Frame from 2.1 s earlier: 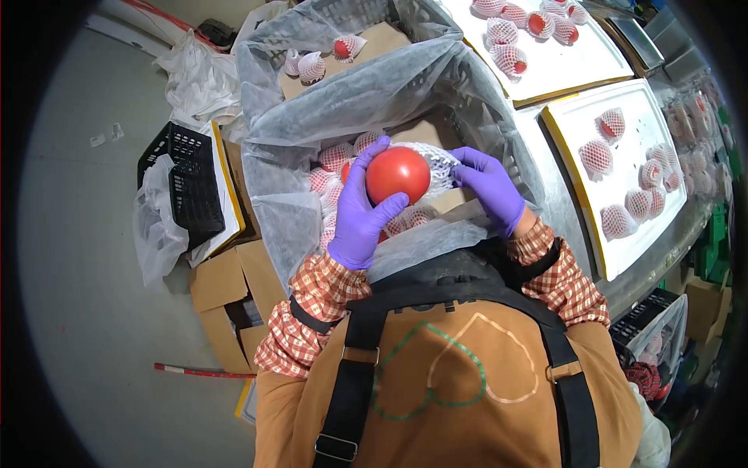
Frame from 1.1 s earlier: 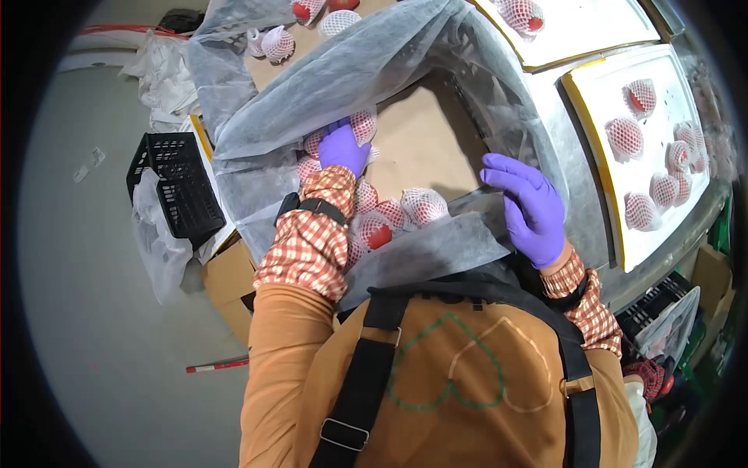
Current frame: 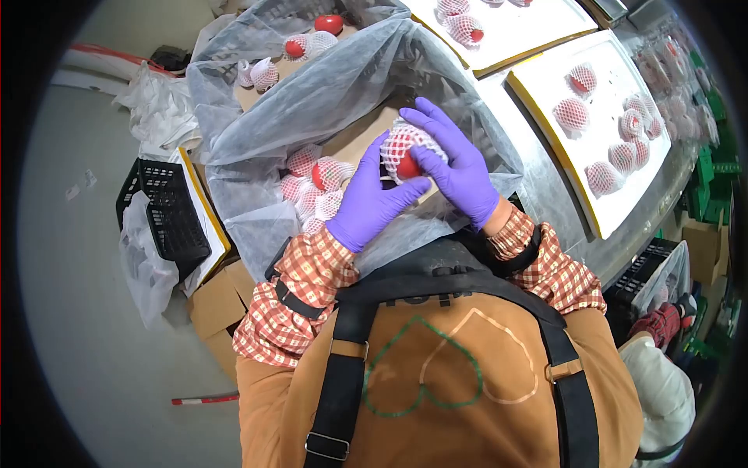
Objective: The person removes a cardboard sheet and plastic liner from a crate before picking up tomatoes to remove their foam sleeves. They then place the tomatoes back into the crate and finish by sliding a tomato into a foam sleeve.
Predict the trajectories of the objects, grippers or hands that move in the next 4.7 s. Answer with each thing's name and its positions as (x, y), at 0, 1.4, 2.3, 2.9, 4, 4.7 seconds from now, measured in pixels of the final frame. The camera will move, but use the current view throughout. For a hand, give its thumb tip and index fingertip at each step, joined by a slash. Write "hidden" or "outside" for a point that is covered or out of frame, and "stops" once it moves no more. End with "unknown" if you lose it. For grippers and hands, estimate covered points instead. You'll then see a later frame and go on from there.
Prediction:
red tomato: (409, 154) (344, 171) (444, 165) (516, 59) hidden hidden
white foam net sleeve: (413, 145) (425, 143) (409, 153) (515, 56) hidden hidden
red tomato: hidden hidden hidden hidden (384, 161) (319, 179)
white foam net sleeve: hidden hidden hidden hidden (386, 149) (377, 173)
left hand: (424, 172)/(402, 139) (365, 194)/(334, 133) (410, 153)/(423, 136) (401, 160)/(397, 124) (378, 156)/(370, 137) (285, 186)/(315, 148)
right hand: (412, 158)/(410, 114) (442, 152)/(425, 133) (474, 159)/(439, 141) (530, 60)/(512, 55) (386, 181)/(396, 118) (400, 169)/(384, 150)

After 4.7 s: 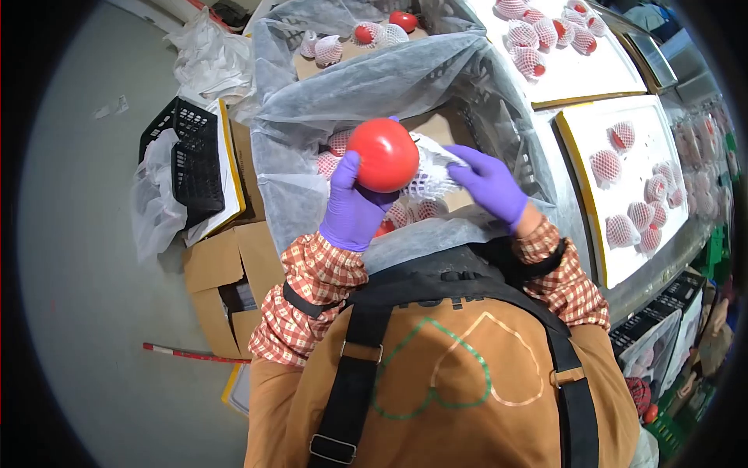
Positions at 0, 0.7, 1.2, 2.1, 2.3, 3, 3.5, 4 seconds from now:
red tomato: (382, 154) (403, 157) (420, 167) (488, 185) (492, 184) (519, 117) (489, 103) (557, 108)
white foam net sleeve: (430, 167) (481, 140) (460, 147) (444, 175) (461, 158) (523, 99) (497, 97) (551, 95)
left hand: (353, 150)/(382, 126) (400, 174)/(404, 143) (438, 197)/(405, 119) (444, 174)/(457, 156) (456, 156)/(456, 118) (545, 142)/(507, 62) (517, 126)/(479, 71) (484, 139)/(476, 97)
right hand: (453, 170)/(441, 149) (511, 157)/(498, 122) (451, 183)/(450, 144) (532, 173)/(476, 160) (525, 189)/(488, 149) (555, 115)/(536, 94) (523, 133)/(525, 95) (582, 99)/(551, 93)

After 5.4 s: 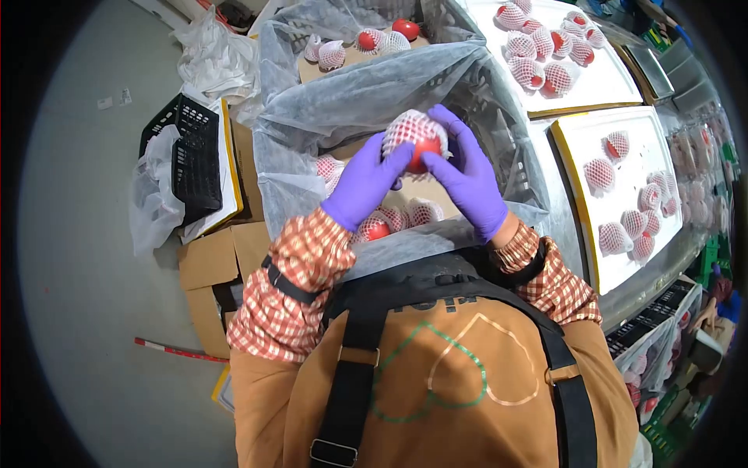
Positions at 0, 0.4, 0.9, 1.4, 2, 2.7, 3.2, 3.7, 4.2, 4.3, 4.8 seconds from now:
tomato in foam net sleeve: (415, 140) (392, 156) (395, 158) hidden hidden (359, 54) stops
tomato in foam net sleeve: hidden hidden hidden (362, 189) (370, 199) (401, 139) (351, 33) stops
red tomato: hidden hidden hidden (392, 217) (392, 217) (392, 217) (392, 217) (431, 207) (442, 175) (442, 144) (424, 163)
white foam net sleeve: hidden hidden hidden (392, 217) (392, 217) (392, 217) (392, 217) (431, 207) (442, 175) (442, 143) (419, 159)
left hand: (415, 149)/(408, 137) (422, 193)/(360, 121) (405, 180)/(378, 123) (360, 31)/(334, 9) (355, 213)/(381, 184) (403, 155)/(400, 103) (365, 112)/(366, 103) (429, 225)/(445, 187) (439, 192)/(437, 162) (447, 162)/(442, 129) (393, 117)/(434, 144)
right hand: (421, 164)/(439, 112) (426, 145)/(409, 128) (446, 153)/(432, 129) (473, 180)/(473, 149) (466, 184)/(458, 159) (457, 173)/(454, 147) (486, 189)/(478, 167) (485, 184)/(477, 162) (488, 182)/(484, 160) (488, 177)/(488, 153) (432, 158)/(425, 127)

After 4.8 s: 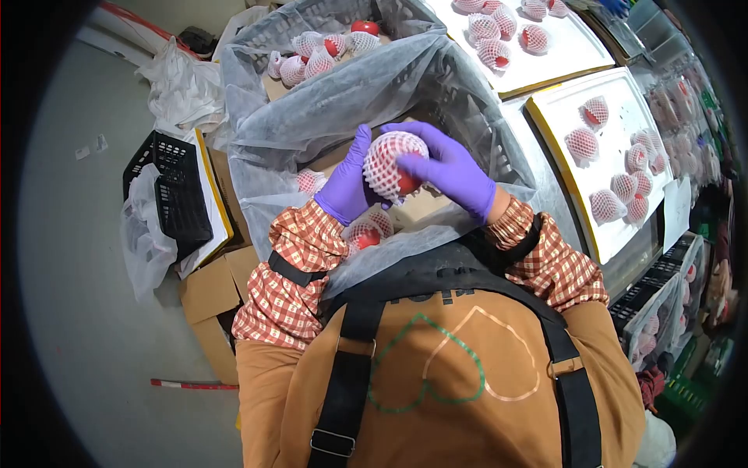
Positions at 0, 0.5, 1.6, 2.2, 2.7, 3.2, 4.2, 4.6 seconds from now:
red tomato: (397, 166) (390, 158) (387, 165) (419, 170) (423, 189) (430, 216) (625, 122) (625, 122)
white foam net sleeve: (392, 163) (395, 132) (472, 111) (430, 135) (425, 152) (428, 180) (625, 122) (625, 122)
left hand: (360, 124)/(406, 143) (416, 175)/(373, 124) (356, 151)/(393, 152) (387, 164)/(406, 172) (410, 173)/(426, 167) (416, 185)/(423, 148) (393, 120)/(385, 83) (441, 179)/(443, 151)
right hand: (405, 159)/(394, 128) (419, 140)/(412, 130) (487, 130)/(476, 116) (431, 194)/(423, 136) (449, 192)/(432, 150) (449, 241)/(428, 172) (492, 160)/(490, 133) (492, 163)/(482, 137)

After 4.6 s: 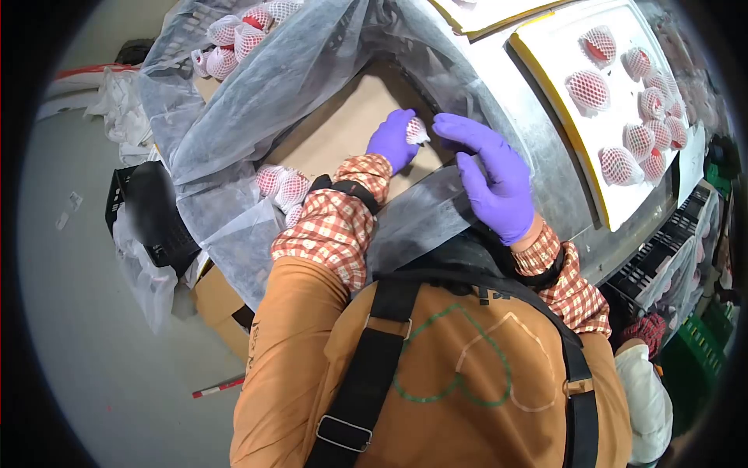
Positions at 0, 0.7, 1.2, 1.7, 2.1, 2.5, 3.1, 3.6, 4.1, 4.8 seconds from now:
red tomato: (415, 131) (353, 203) (333, 234) (320, 224) (342, 181) (392, 181) (392, 190) (398, 153) hidden hidden
white foam net sleeve: (415, 131) (353, 203) (361, 160) (417, 159) (387, 164) (438, 135) (421, 135) (390, 148) hidden hidden
left hand: (416, 145)/(412, 111) (299, 173)/(353, 160) (350, 266)/(310, 175) (275, 223)/(335, 179) (366, 203)/(298, 143) (330, 189)/(289, 131) (353, 143)/(377, 118) (353, 193)/(312, 134) (234, 38)/(168, 21) (344, 238)/(341, 204)
right hand: (465, 157)/(445, 124) (367, 225)/(330, 157) (381, 156)/(369, 130) (450, 138)/(406, 119) (367, 226)/(355, 151) (401, 213)/(392, 127) (410, 239)/(372, 152) (412, 176)/(396, 109) (426, 108)/(411, 65) (419, 177)/(397, 157)

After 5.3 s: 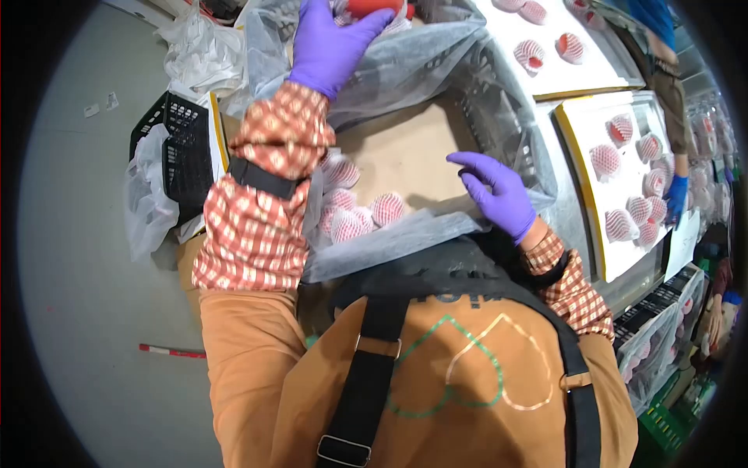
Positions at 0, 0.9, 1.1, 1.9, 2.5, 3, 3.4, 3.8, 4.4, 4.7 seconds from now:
tomato in foam net sleeve: (374, 7) hidden hidden (392, 23) (392, 23) (392, 23) (392, 23) (392, 23) hidden hidden
red tomato: (389, 209) (406, 180) (425, 144) (409, 164) (426, 155) (475, 150) (492, 156) (512, 163) (554, 68) (554, 68)
white foam net sleeve: (389, 209) (406, 179) (425, 144) (459, 162) (509, 134) (492, 121) (465, 165) (489, 134) (554, 68) (554, 68)
left hand: (382, 14)/outside (411, 199)/(407, 175) (426, 127)/(432, 133) (405, 159)/(421, 128) (413, 152)/(432, 142) (459, 185)/(452, 125) (455, 157)/(471, 154) (475, 143)/(478, 115) (372, 213)/(376, 185) (356, 240)/(357, 230)
right hand: (466, 179)/(457, 159) (478, 175)/(466, 154) (464, 177)/(473, 124) (479, 142)/(463, 134) (535, 155)/(524, 118) (484, 174)/(486, 123) (543, 166)/(496, 142) (545, 173)/(514, 129) (584, 77)/(575, 74) (532, 103)/(510, 85)

